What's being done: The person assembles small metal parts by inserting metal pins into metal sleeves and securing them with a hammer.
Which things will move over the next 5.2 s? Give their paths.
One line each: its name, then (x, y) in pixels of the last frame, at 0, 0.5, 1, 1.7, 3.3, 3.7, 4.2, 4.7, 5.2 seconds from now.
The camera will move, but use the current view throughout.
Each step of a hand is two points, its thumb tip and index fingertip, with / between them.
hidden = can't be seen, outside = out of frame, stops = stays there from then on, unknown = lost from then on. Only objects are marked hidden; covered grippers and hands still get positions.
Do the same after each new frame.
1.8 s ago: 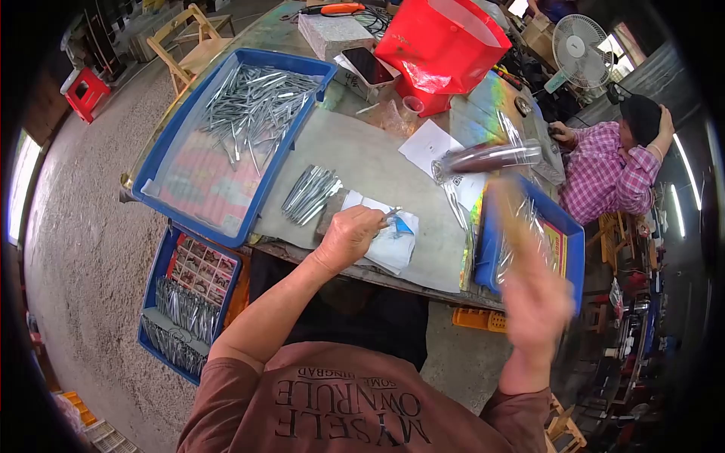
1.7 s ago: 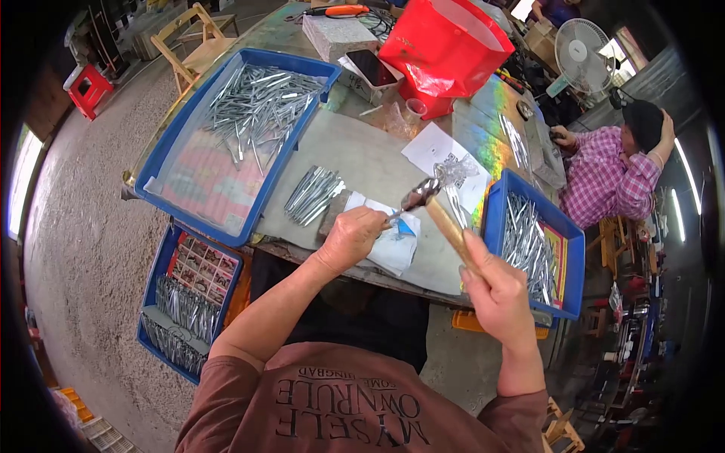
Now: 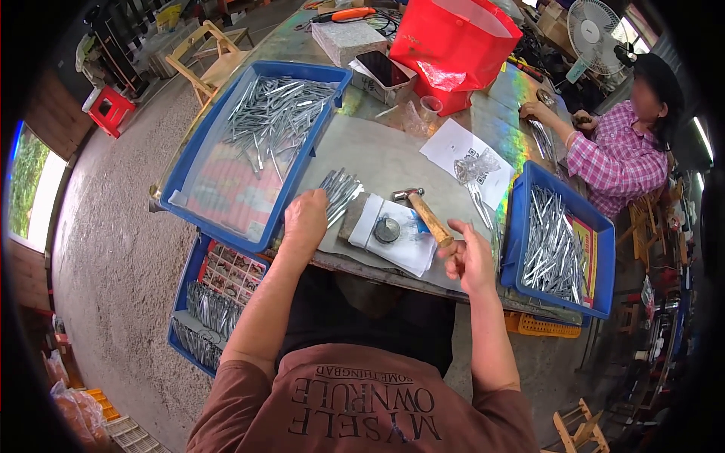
small clear plastic bag: (475, 166) (475, 166) (475, 166) (475, 166) (475, 166) (475, 166) (471, 169) (488, 189) (484, 245)
left hand: (323, 202)/(321, 202) (322, 200)/(317, 201) (321, 204)/(318, 202) (326, 218)/(323, 212) (326, 227)/(324, 222) (323, 233)/(323, 227) (316, 247)/(314, 242) (350, 268)/(349, 262) (441, 289)/(445, 266)
right hand: (470, 222)/(450, 225) (467, 237)/(467, 234) (453, 228)/(455, 226) (449, 233)/(451, 233) (487, 339)/(491, 343) (493, 258)/(494, 265) (469, 167)/(470, 174) (492, 189)/(487, 191) (490, 244)/(481, 247)

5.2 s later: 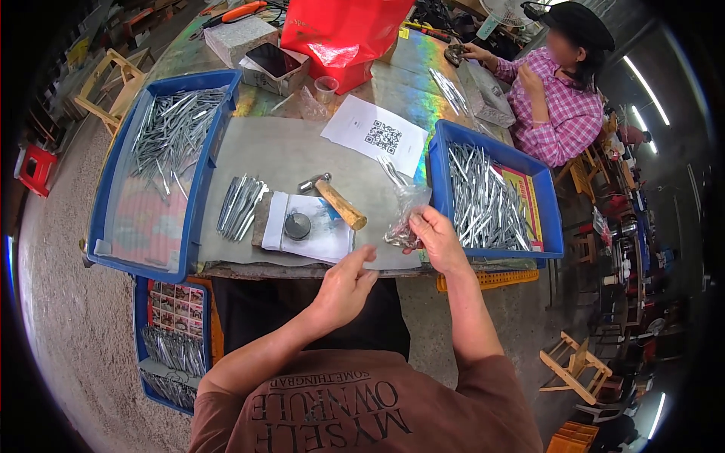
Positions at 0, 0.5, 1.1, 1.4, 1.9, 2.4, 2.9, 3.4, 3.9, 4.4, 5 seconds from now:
small clear plastic bag: (407, 217) (393, 240) (391, 242) (391, 239) (388, 239) (391, 236) (390, 238) (391, 230) (390, 225) (389, 221) (392, 216)
bunch of tiny metal pins: (398, 238) (393, 260) (391, 259) (393, 254) (388, 253) (388, 246) (387, 249) (390, 239) (390, 230) (383, 219) (382, 215)
left hand: (373, 273)/(371, 249) (386, 258)/(388, 256) (384, 255)/(388, 257) (382, 256)/(385, 255) (379, 262)/(378, 249) (378, 257)/(378, 245) (376, 256)/(377, 245) (374, 264)/(374, 247) (373, 268)/(374, 252) unknown
right hand: (414, 214)/(405, 220) (408, 238)/(402, 230) (401, 252)/(404, 232) (404, 256)/(403, 234) (403, 256)/(401, 245) (408, 245)/(408, 243) (398, 257)/(398, 243) (404, 237)/(406, 233) (405, 227)/(407, 223) (407, 220)/(408, 215) (410, 210)/(412, 205)

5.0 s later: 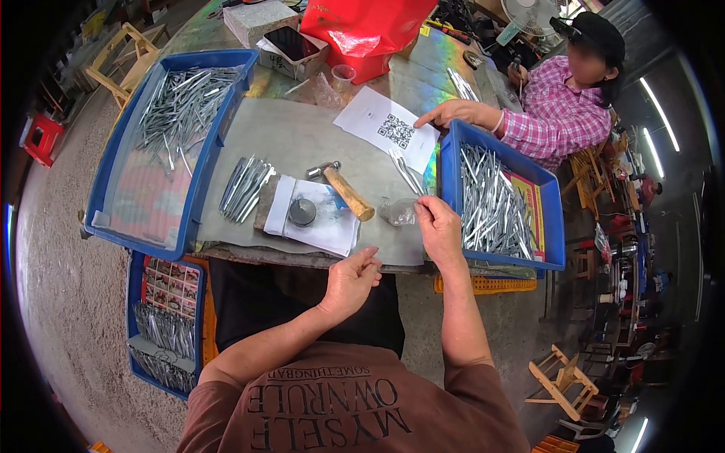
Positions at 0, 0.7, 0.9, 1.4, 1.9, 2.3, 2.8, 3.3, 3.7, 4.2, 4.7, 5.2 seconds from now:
small clear plastic bag: (399, 211) (401, 209) (400, 211) (404, 209) (407, 209) (404, 211) (409, 210) (413, 211) (414, 213) (415, 212) (417, 209) (388, 125)
left hand: (375, 265)/(378, 249) (374, 267)/(376, 251) (373, 268)/(375, 251) (373, 269)/(376, 253) (373, 270)/(376, 254) (375, 269)/(379, 252) (391, 241)/(383, 225) (394, 230)/(394, 233) (395, 233)/(395, 235) (394, 234)/(395, 237) (392, 258)/(388, 240) (387, 292)/(386, 274)
right hand: (417, 206)/(419, 202) (418, 203)/(421, 201) (420, 203)/(420, 202) (427, 199)/(425, 200) (431, 199)/(428, 201) (429, 199)/(427, 203) (436, 198)/(430, 206) (438, 198)/(434, 204) (440, 197)/(435, 201) (439, 197)/(436, 201) (441, 198)/(437, 202) (409, 134)/(407, 130)

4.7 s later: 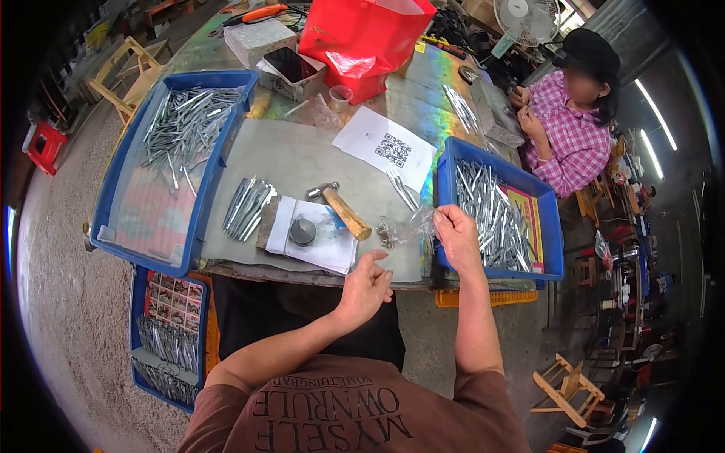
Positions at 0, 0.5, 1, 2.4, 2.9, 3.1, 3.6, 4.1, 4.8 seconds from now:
small clear plastic bag: (412, 225) (382, 145) (323, 108) stops
thin pick tool: hidden hidden hidden (336, 125) (372, 169) (396, 190) hidden hidden hidden
left hand: (390, 274)/(385, 257) (385, 307)/(384, 290) unknown
right hand: (436, 214)/(432, 218) (404, 153)/(402, 149) (334, 122)/(330, 117) (343, 130)/(339, 115) (374, 176)/(372, 165) (397, 203)/(398, 195) (387, 264)/(387, 260) (385, 258)/(384, 254) (384, 257)/(385, 253)

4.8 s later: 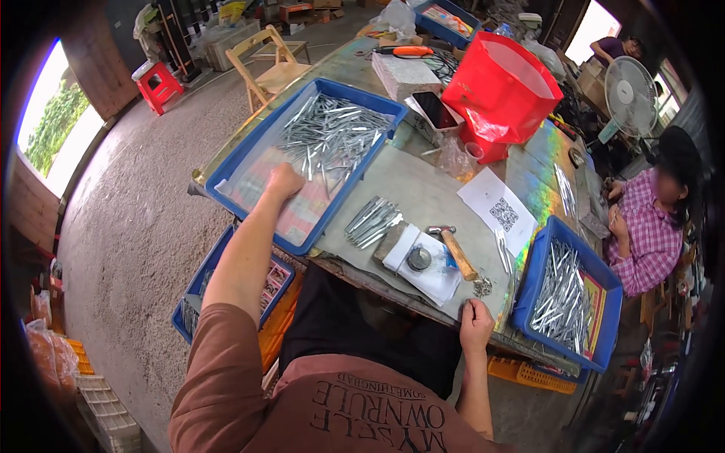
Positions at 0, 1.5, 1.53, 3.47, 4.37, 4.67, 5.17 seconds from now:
bundle of assembled metal pieces: (373, 222) (378, 216) (378, 216) (385, 208) (385, 210) (384, 207) (384, 190)
left hand: (298, 180)/(291, 179) (377, 230)/(371, 208) (377, 230)/(372, 206) (376, 216)/(374, 201) (376, 217)/(375, 208) (375, 214)/(376, 205) (383, 205)/(381, 190)

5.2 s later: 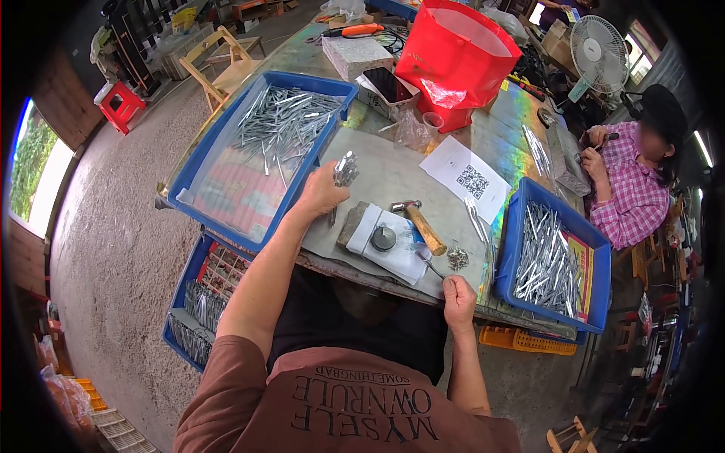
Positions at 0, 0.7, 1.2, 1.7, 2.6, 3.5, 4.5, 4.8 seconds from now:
bundle of assembled metal pieces: (343, 173) (337, 181) (337, 183) (326, 175) (181, 255) (212, 310) (200, 300) (203, 301)
thin pick tool: (433, 268) (437, 271) (439, 271) (440, 269) (455, 267) hidden hidden hidden
left hand: (344, 189)/(340, 174) (349, 187)/(342, 171) (348, 190)/(344, 182) (344, 181)/(339, 174) (196, 250)/(187, 239) (220, 313)/(213, 307) (203, 301)/(197, 294) (205, 304)/(201, 297)
right hand: (446, 279)/(448, 280) (448, 279)/(449, 281) (449, 279)/(450, 280) (451, 278)/(452, 280) (462, 275)/(458, 278) (473, 270)/(468, 278) (477, 271)/(477, 286) (476, 270)/(477, 287)

